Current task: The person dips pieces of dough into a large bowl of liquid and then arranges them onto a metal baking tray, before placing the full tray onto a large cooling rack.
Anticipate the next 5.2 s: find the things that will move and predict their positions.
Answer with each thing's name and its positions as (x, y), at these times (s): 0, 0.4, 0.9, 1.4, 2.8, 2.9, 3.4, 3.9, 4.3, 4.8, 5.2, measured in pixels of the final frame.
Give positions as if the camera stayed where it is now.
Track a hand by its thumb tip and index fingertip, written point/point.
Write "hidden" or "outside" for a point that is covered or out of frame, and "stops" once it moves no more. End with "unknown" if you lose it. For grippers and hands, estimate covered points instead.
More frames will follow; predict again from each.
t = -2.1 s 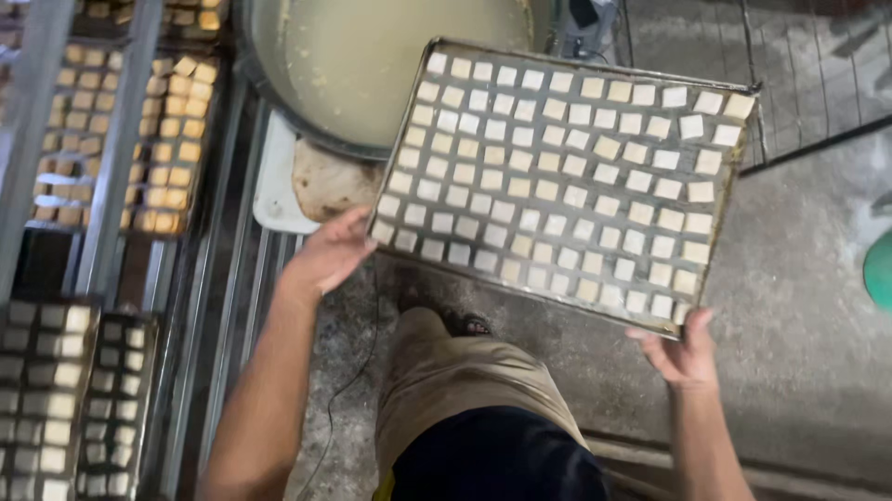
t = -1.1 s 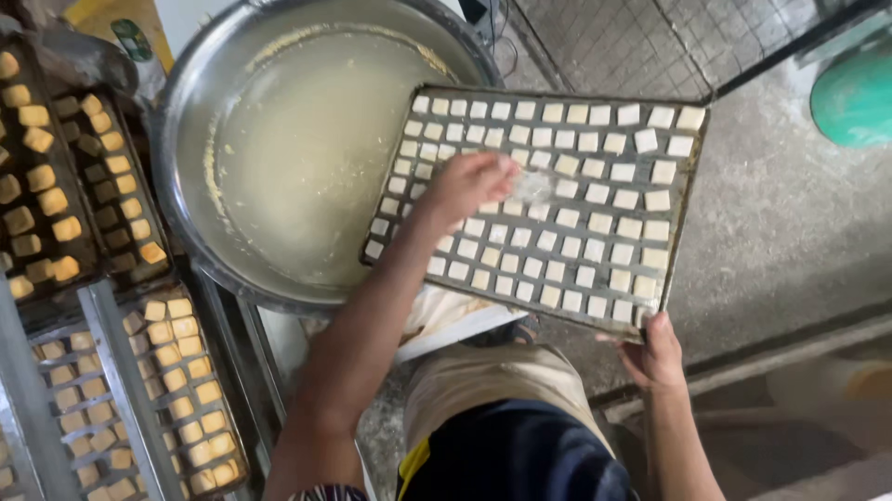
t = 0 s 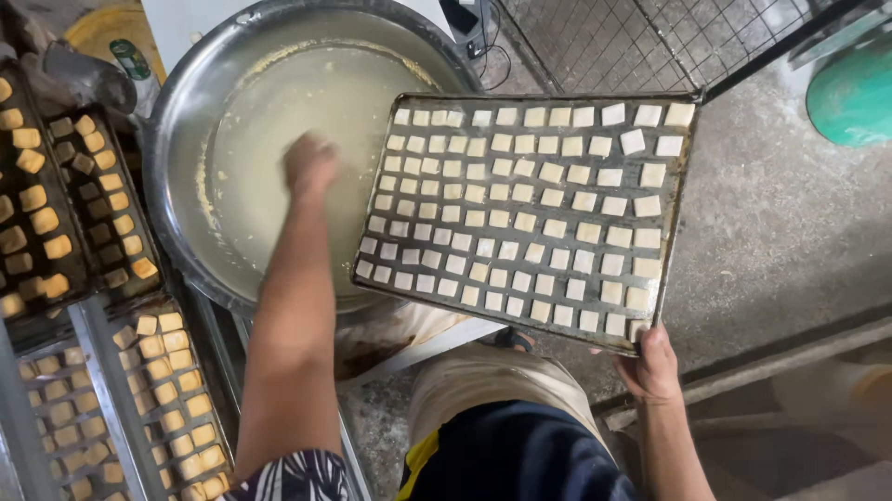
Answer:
metal baking tray of pale dough squares: (527, 216) (532, 229) (493, 212) (509, 196) (499, 172) (486, 169) (502, 180) (487, 160) (487, 156) (527, 161) (534, 154)
left hand: (327, 151)/(325, 153) (349, 119)/(367, 130) (602, 53)/(620, 63) (290, 218)/(308, 230) (478, 186)/(494, 198) (545, 186)/(554, 189) (283, 236)/(262, 226) (486, 190)/(507, 198) (343, 205)/(349, 205) (319, 199)/(341, 209) (308, 193)/(309, 194)
right hand: (649, 333)/(619, 300) (676, 349)/(635, 312) (626, 311)/(591, 271) (651, 305)/(621, 263) (631, 259)/(600, 230) (620, 259)/(591, 230) (639, 278)/(611, 240) (615, 238)/(586, 213) (603, 225)/(577, 208) (660, 251)/(632, 227) (656, 255)/(633, 231)

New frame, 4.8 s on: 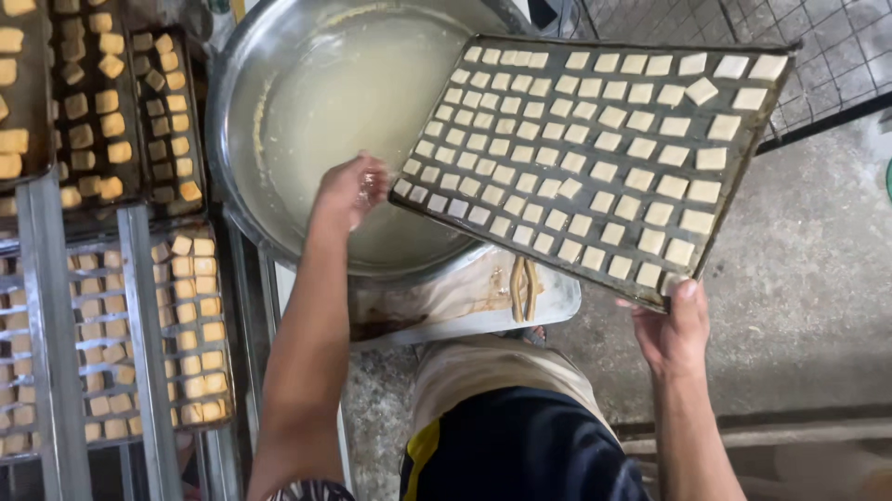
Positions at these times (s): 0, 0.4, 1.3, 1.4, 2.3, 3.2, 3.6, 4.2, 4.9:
metal baking tray of pale dough squares: (578, 156) (586, 151) (548, 158) (541, 162) (546, 199) (522, 185) (537, 197) (558, 203) (617, 282)
left hand: (360, 152)/(379, 167) (351, 145)/(351, 147) (649, 117)/(654, 138) (686, 72)/(696, 85) (410, 71)/(425, 80) (617, 86)/(604, 92) (462, 102)/(481, 109) (560, 79)/(566, 86) (399, 229)/(400, 223)
right hand: (697, 276)/(672, 246) (689, 280)/(671, 252) (658, 280)/(640, 253) (636, 290)/(621, 248) (663, 339)/(641, 288) (660, 291)/(630, 253) (685, 278)/(644, 240) (702, 289)/(659, 255) (822, 387)/(756, 280)

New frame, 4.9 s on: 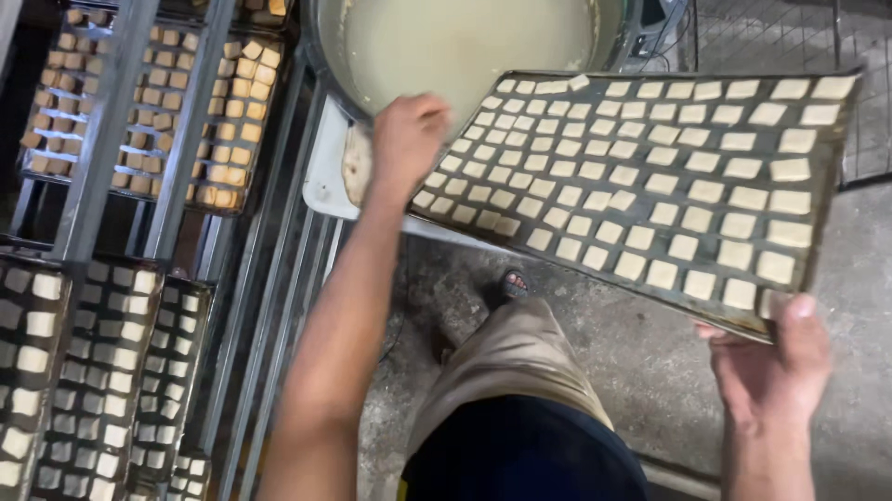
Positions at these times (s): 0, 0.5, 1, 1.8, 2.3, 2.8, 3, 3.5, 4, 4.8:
metal baking tray of pale dough squares: (630, 181) (691, 160) (703, 72) (678, 64) (657, 27) (620, 59) (610, 64) (603, 56) (336, 82) (162, 94)
left hand: (444, 114)/(446, 111) (580, 50)/(573, 58) (454, 51)/(466, 59) (480, 30)/(498, 40) (391, 122)/(401, 120) (387, 92)/(400, 95) (384, 97)/(401, 101) (340, 207)/(349, 203) (367, 348)/(370, 344) (395, 434)/(396, 433)
right hand: (793, 297)/(766, 220) (877, 319)/(810, 268) (889, 189)/(828, 148) (857, 160)/(791, 137) (849, 78)/(778, 77) (843, 93)/(754, 83) (836, 95)/(753, 72) (824, 84)/(806, 68) (553, 126)/(509, 74) (219, 181)/(255, 155)

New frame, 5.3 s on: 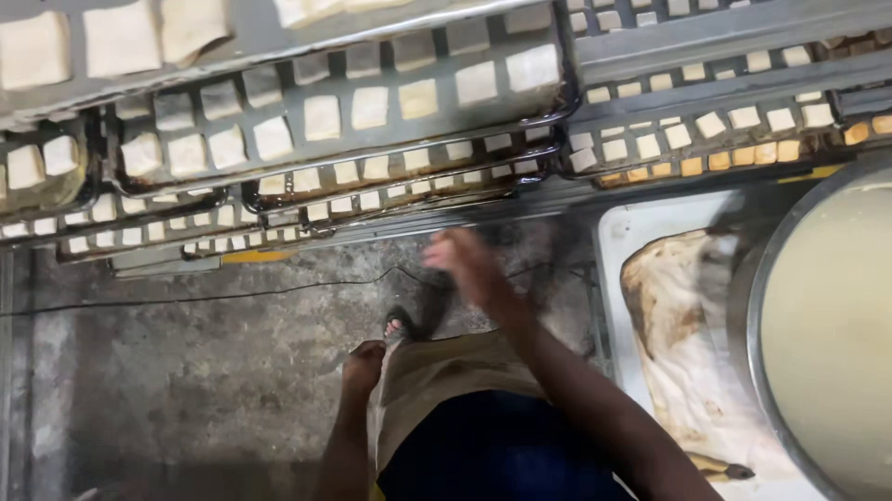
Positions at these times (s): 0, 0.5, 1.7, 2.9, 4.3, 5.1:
brown-rimmed baking tray of pale dough squares: (401, 156) (420, 155) (762, 413) outside outside outside
left hand: (382, 342)/(382, 342) (310, 341)/(315, 339) (466, 244)/(468, 251) (749, 260)/(738, 255) (805, 339)/(800, 341) outside
right hand: (452, 238)/(449, 228) (348, 199)/(395, 178) outside outside outside outside

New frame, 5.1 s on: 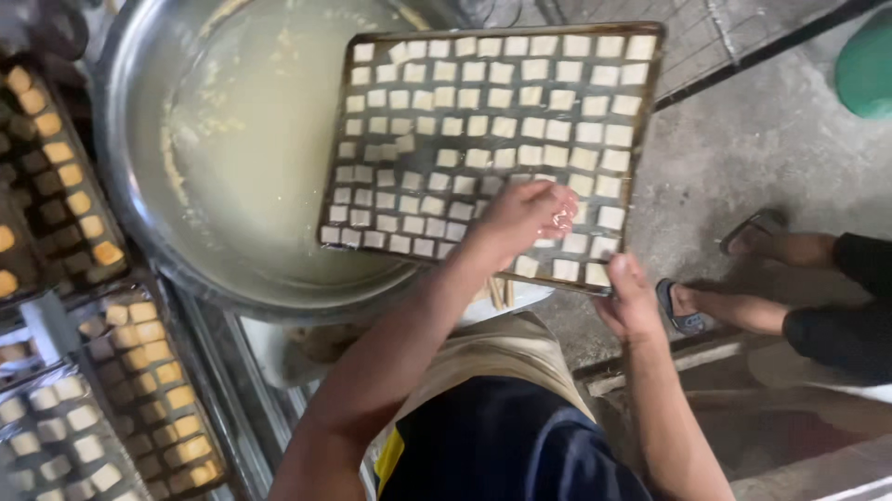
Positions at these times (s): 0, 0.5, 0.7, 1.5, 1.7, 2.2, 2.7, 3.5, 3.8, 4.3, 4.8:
brown-rimmed baking tray of pale dough squares: (488, 153) (480, 154) (506, 147) (483, 107) (484, 97) (480, 89) (498, 117) (505, 147) (505, 163) stops
left hand: (559, 186)/(571, 193) (271, 192)/(251, 190) (275, 189)/(296, 194) (274, 186)/(267, 187) (265, 190)/(279, 199) (301, 136)/(321, 141) (408, 129)/(411, 136) (521, 234)/(519, 227) (392, 125)/(394, 121) (381, 169)/(386, 167) (349, 142)/(354, 142)
right hand: (612, 245)/(606, 232) (607, 253)/(598, 221) (621, 243)/(607, 217) (598, 200)/(580, 187) (600, 195)/(585, 177) (585, 190)/(572, 177) (624, 218)/(608, 202) (638, 241)/(618, 231) (647, 256)/(624, 254) (640, 254)/(620, 256) (629, 265)/(606, 259)

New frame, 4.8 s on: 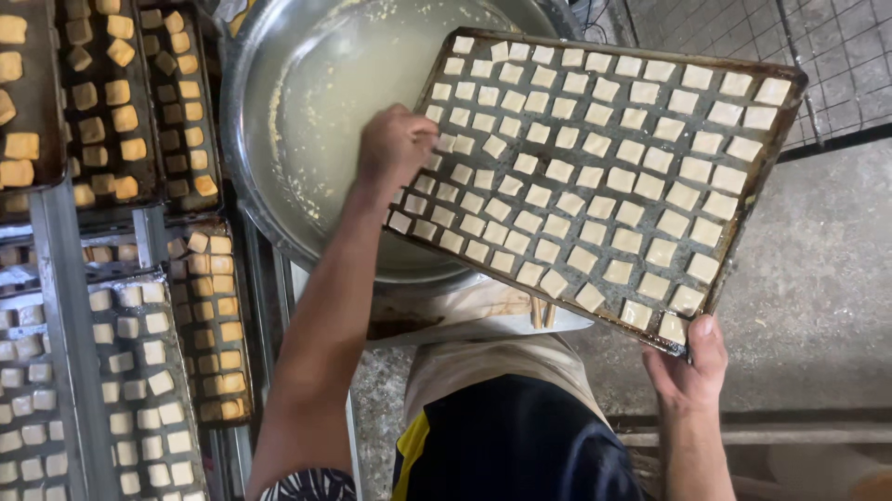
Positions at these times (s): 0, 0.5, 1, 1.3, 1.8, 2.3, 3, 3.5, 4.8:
brown-rimmed baking tray of pale dough squares: (592, 178) (592, 187) (593, 213) (588, 206) (584, 207) (547, 191) (562, 190) (550, 187) (589, 204)
left hand: (433, 136)/(437, 137) (460, 139)/(460, 145) (414, 106)/(425, 113) (492, 40)/(520, 54) (369, 103)/(389, 118) outside (431, 82)/(449, 97) (595, 15)/(607, 5) (445, 99)/(460, 115)
right hand: (699, 299)/(674, 289) (700, 309)/(678, 285) (706, 357)/(687, 311) (689, 336)/(669, 290) (705, 347)/(681, 302) (650, 313)/(636, 282) (677, 317)/(661, 295) (653, 305)/(640, 286) (724, 318)/(699, 280)

